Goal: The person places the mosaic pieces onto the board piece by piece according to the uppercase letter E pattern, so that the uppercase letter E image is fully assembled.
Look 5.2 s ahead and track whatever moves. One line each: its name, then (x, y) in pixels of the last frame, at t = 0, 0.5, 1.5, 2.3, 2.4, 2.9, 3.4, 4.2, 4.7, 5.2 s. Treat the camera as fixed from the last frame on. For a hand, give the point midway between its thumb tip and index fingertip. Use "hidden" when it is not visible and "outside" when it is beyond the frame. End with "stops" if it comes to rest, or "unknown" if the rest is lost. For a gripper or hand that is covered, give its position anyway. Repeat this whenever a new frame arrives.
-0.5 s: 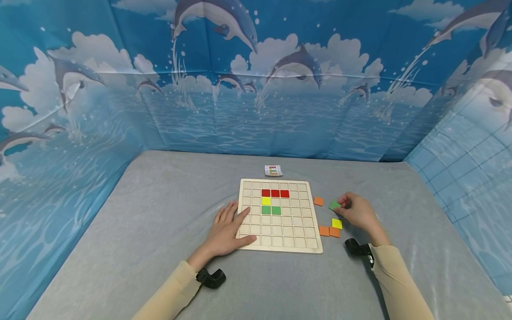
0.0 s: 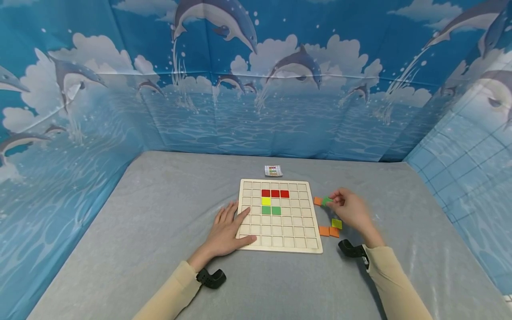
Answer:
green square tile: (326, 202) (296, 209) (285, 210) stops
yellow square tile: (337, 224) (337, 224) (337, 224) (337, 224) (337, 224) (337, 224) (339, 223) (320, 215) (279, 216) (266, 220)
right hand: (337, 203) (306, 208) (294, 210) (312, 218) (319, 219) (339, 224) (342, 226) (326, 216) (288, 216) (275, 219)

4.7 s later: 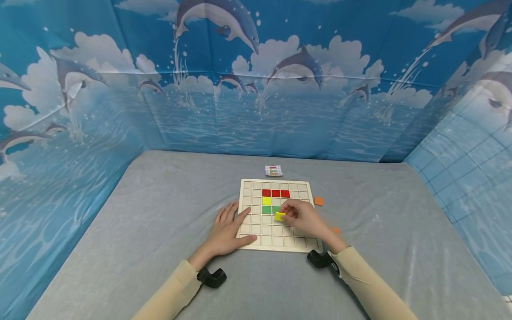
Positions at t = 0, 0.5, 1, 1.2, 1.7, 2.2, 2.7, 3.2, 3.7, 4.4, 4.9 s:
yellow square tile: (280, 216) (267, 220) stops
orange square tile: (319, 202) (319, 202) (319, 202) (319, 202) (319, 202) (319, 202) (319, 202) (319, 202) (319, 200) (294, 203) (271, 221)
right hand: (289, 216) (276, 219) (275, 219) (276, 220) (275, 221) (279, 219) (318, 193) (328, 198) (327, 201) (300, 204) (279, 221)

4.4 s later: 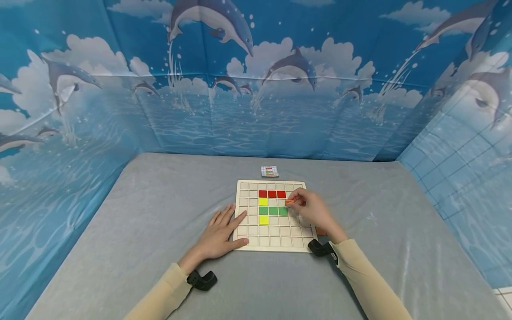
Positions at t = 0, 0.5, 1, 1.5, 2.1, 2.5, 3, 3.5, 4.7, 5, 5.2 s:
orange square tile: (290, 203) (267, 222) (263, 229) stops
orange square tile: (320, 231) (320, 231) (320, 231) (320, 231) (320, 231) (320, 231) (320, 231) (320, 231) (322, 220) (315, 213) (302, 219)
right hand: (296, 204) (276, 221) (273, 227) (273, 230) (275, 231) (284, 235) (318, 229) (332, 233) (329, 221) (321, 217) (309, 221)

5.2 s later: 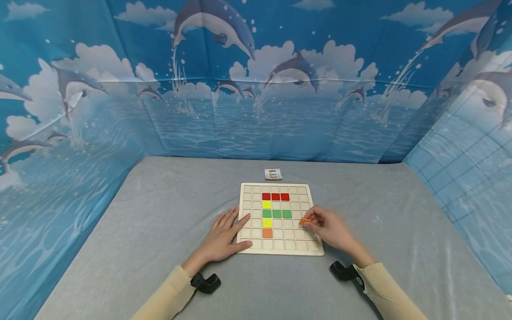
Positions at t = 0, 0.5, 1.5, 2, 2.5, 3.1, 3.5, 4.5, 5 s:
orange square tile: (306, 221) (284, 231) (278, 233) stops
orange square tile: (335, 234) (335, 234) (335, 234) (335, 234) (335, 234) (335, 233) (337, 234) (330, 229) (301, 232)
right hand: (312, 224) (291, 232) (287, 234) (293, 240) (320, 233) (335, 232) (340, 233) (335, 229) (309, 232)

